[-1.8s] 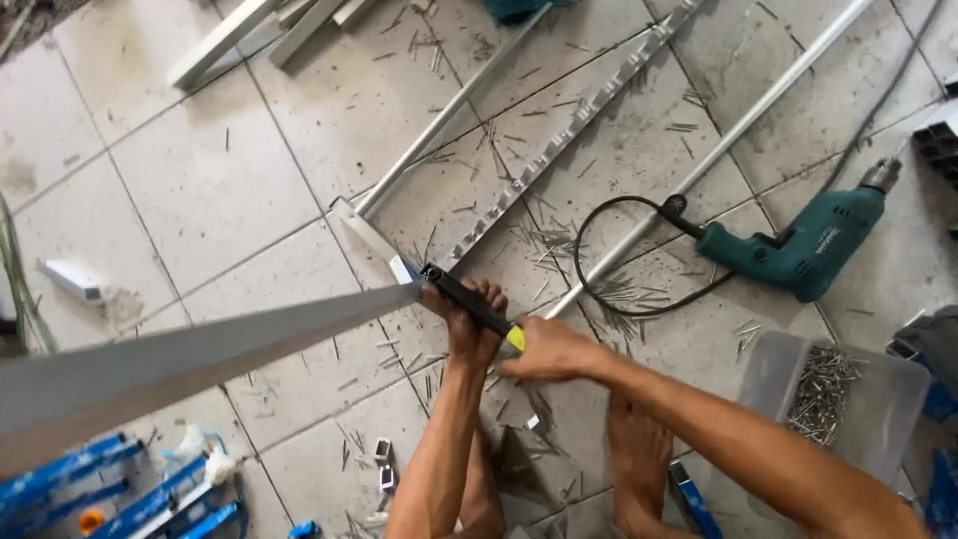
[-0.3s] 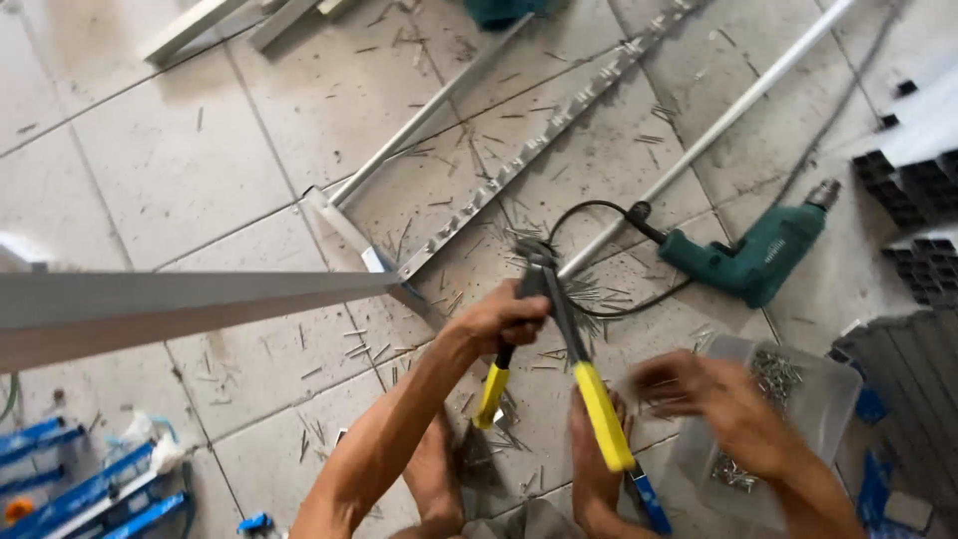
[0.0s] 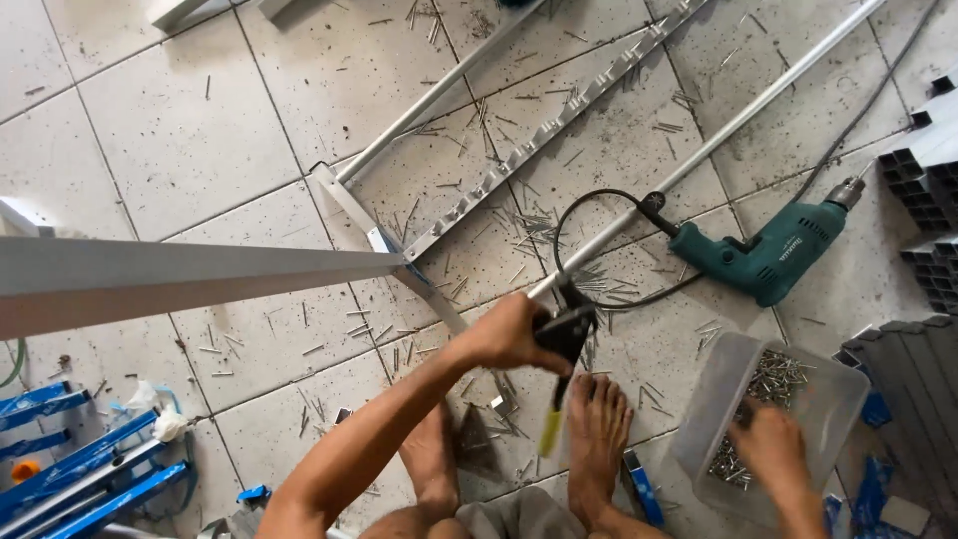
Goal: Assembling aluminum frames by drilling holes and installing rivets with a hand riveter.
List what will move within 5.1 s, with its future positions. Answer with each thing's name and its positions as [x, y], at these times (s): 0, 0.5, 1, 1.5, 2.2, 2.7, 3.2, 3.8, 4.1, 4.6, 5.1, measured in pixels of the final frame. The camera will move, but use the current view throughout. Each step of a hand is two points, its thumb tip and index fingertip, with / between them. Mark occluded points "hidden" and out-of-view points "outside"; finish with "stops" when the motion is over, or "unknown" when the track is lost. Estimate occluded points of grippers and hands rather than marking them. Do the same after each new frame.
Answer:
black hand riveter with yellow grips: [563, 352] [484, 354] [460, 385] [466, 375] [599, 330] [535, 353] [533, 344] [525, 347] [519, 353] [540, 375] [539, 370]
left hand: [558, 374]/[552, 344] [486, 375]/[477, 354] [486, 414]/[459, 392] [478, 400]/[449, 389] [482, 287]/[486, 284] [517, 297]/[505, 287] [522, 307]/[517, 297] [514, 310]/[515, 303] [512, 310]/[511, 301] [522, 307]/[515, 296] [511, 305]/[513, 295]
right hand: [726, 420]/[741, 402] [766, 430]/[777, 394] [517, 347]/[519, 316] [476, 370]/[464, 348] [577, 352]/[581, 342] [539, 377]/[538, 347] [538, 364]/[534, 340] [550, 383]/[542, 351] [547, 386]/[544, 361] [576, 387]/[549, 356] [571, 381]/[549, 352]

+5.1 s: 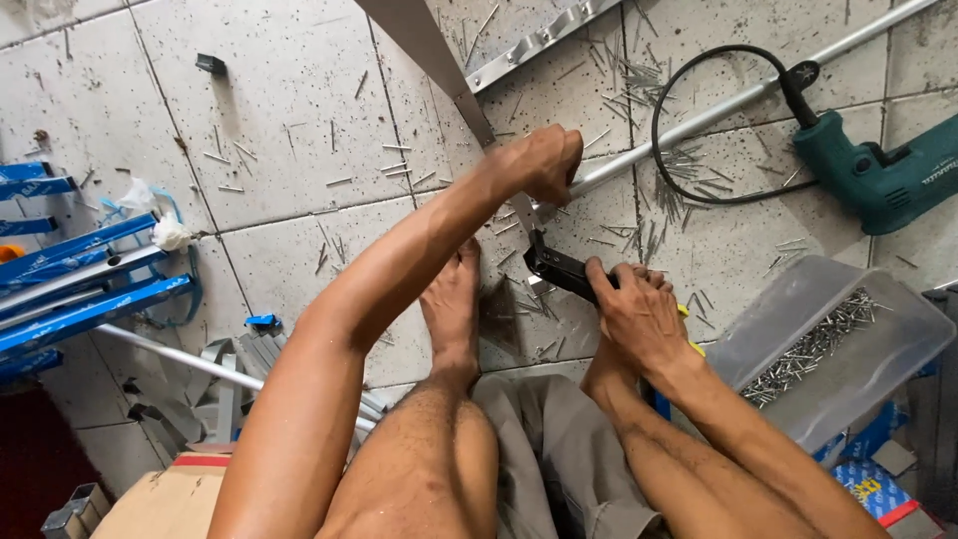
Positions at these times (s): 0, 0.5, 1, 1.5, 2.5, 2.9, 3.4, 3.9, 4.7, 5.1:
black hand riveter with yellow grips: [576, 277] [577, 271] [585, 246] [570, 246] [547, 247] [546, 246] [542, 242] [552, 250] [700, 263] [579, 275]
left hand: [558, 196]/[562, 184] [556, 199]/[561, 191] [552, 202]/[555, 196] [502, 226]/[545, 249] [482, 180]/[527, 204] [476, 182]/[521, 204] [477, 182]/[519, 204] [489, 185]/[522, 207] [720, 289]/[696, 262] [575, 295]/[567, 264]
right hand: [610, 295]/[594, 260] [608, 288]/[592, 254] [617, 247]/[588, 229] [597, 272]/[585, 196] [561, 292]/[583, 290] [561, 293]/[605, 322] [557, 276]/[577, 274] [579, 299]/[582, 275] [842, 335]/[855, 332] [774, 349]/[785, 344]

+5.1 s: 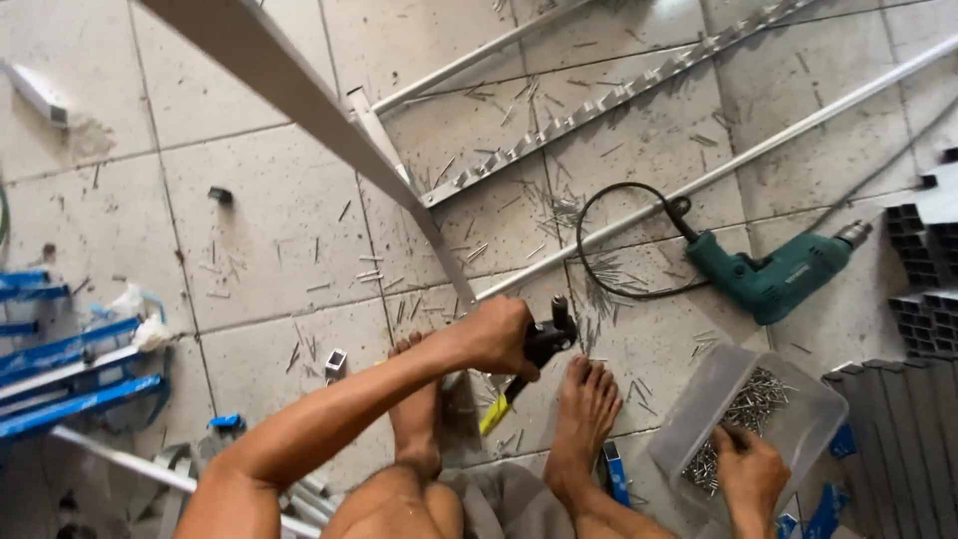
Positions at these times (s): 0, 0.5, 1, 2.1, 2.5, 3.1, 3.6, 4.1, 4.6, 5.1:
black hand riveter with yellow grips: [530, 359] [497, 330] [502, 332] [543, 181] [394, 99] [388, 94] [377, 101] [402, 111] [399, 104] [378, 109]
left hand: [527, 376]/[520, 351] [501, 346]/[488, 334] [501, 343]/[493, 334] [362, 172]/[337, 163] [392, 100]/[380, 98] [386, 106]/[373, 97] [328, 117]/[355, 108] [331, 114]/[372, 97] [326, 121]/[365, 98] [319, 113]/[360, 101]
right hand: [717, 434]/[726, 430] [737, 370]/[749, 345] [554, 286]/[544, 288] [520, 201]/[548, 175] [392, 124]/[411, 100] [398, 117]/[406, 96] [403, 111]/[365, 72] [467, 136]/[474, 128] [467, 125]/[489, 110] [413, 135]/[462, 111]

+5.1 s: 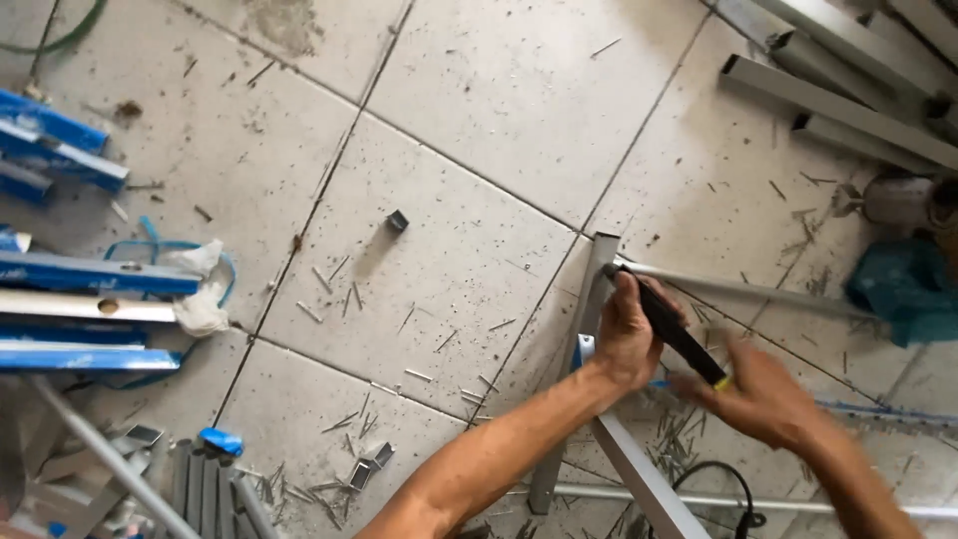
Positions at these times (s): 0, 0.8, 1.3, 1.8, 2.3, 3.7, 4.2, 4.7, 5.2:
black hand riveter with yellow grips: [674, 329] [662, 327] [673, 333] [677, 326] [879, 498] outside stops
small aluminum bracket: [517, 538] [517, 538] [517, 538] [517, 538] [517, 538] hidden outside hidden hidden
small square aluminum tube piece: [361, 475] [361, 475] [361, 475] [361, 475] [361, 475] [361, 475] [361, 475] [361, 475] [340, 491]
left hand: [622, 281]/[657, 297] [615, 273]/[655, 300] [613, 266]/[654, 292] [648, 259]/[689, 296] [650, 325]/[657, 318] [624, 420]/[603, 405] [558, 424]/[557, 380] [260, 506]/[239, 477] [344, 504]/[327, 495]
right hand: [678, 378]/[706, 361] [663, 377]/[676, 369] [683, 393]/[707, 328] [673, 360]/[691, 369] outside outside/[602, 538] outside outside outside

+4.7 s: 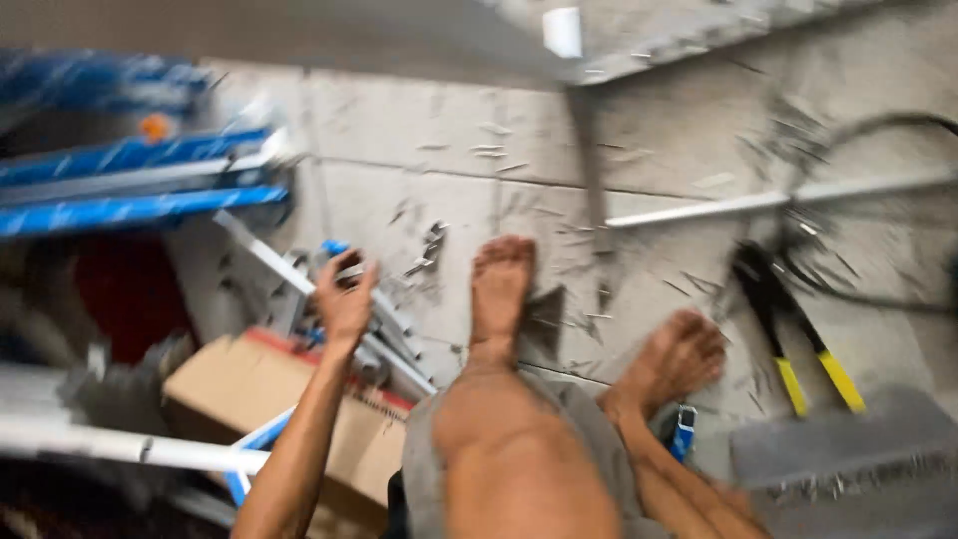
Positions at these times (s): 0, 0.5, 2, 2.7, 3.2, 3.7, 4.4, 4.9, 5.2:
small square aluminum tube piece: [428, 256] [420, 252] [547, 100] hidden hidden hidden hidden hidden hidden
left hand: [374, 269]/[354, 251] [434, 266]/[422, 261] [593, 107]/[527, 41] [607, 81]/[591, 75] [602, 60]/[592, 54] [617, 60]/[624, 55] [610, 78]/[619, 63] [618, 77]/[625, 63] [619, 79]/[624, 61]
right hand: [731, 437]/[746, 431] [647, 332]/[653, 304] [590, 57]/[580, 30] [579, 64]/[584, 1] outside/[941, 293] [724, 340]/[742, 336] [855, 205]/[955, 102] [865, 214]/outside [889, 161]/outside

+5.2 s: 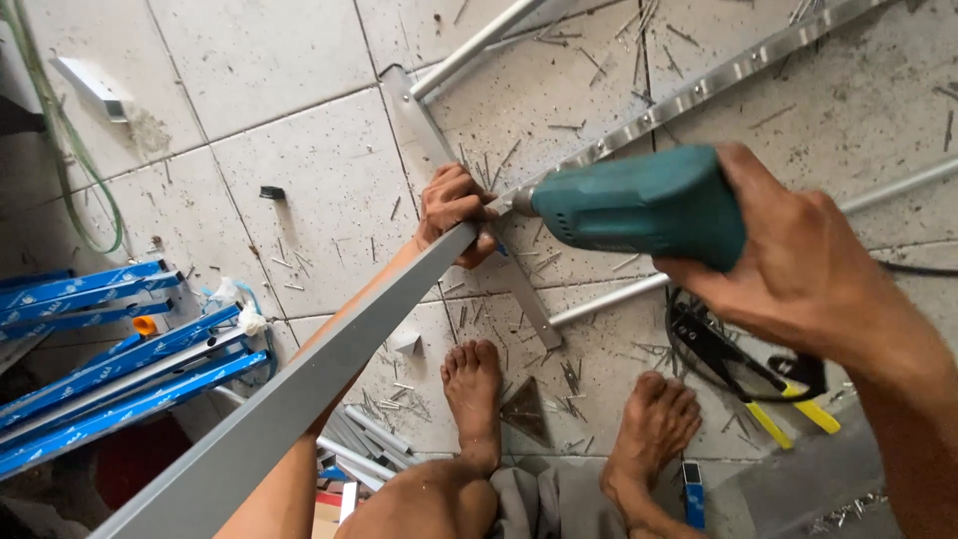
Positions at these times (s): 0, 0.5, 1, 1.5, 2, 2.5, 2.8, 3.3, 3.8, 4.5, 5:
teal corded electric drill: [644, 207] [602, 199] [567, 210] [553, 215] [550, 221] [549, 217] [544, 220] [545, 219] [545, 222] [542, 222] [536, 220]
right hand: [674, 273]/[687, 174] [664, 253]/[651, 142] [647, 264]/[608, 155] [649, 267]/[588, 151] [641, 263]/[589, 171] [646, 262]/[586, 161] [645, 267]/[579, 158] [650, 266]/[585, 162] [651, 278]/[588, 166] [649, 287]/[584, 165] [644, 259]/[567, 158]

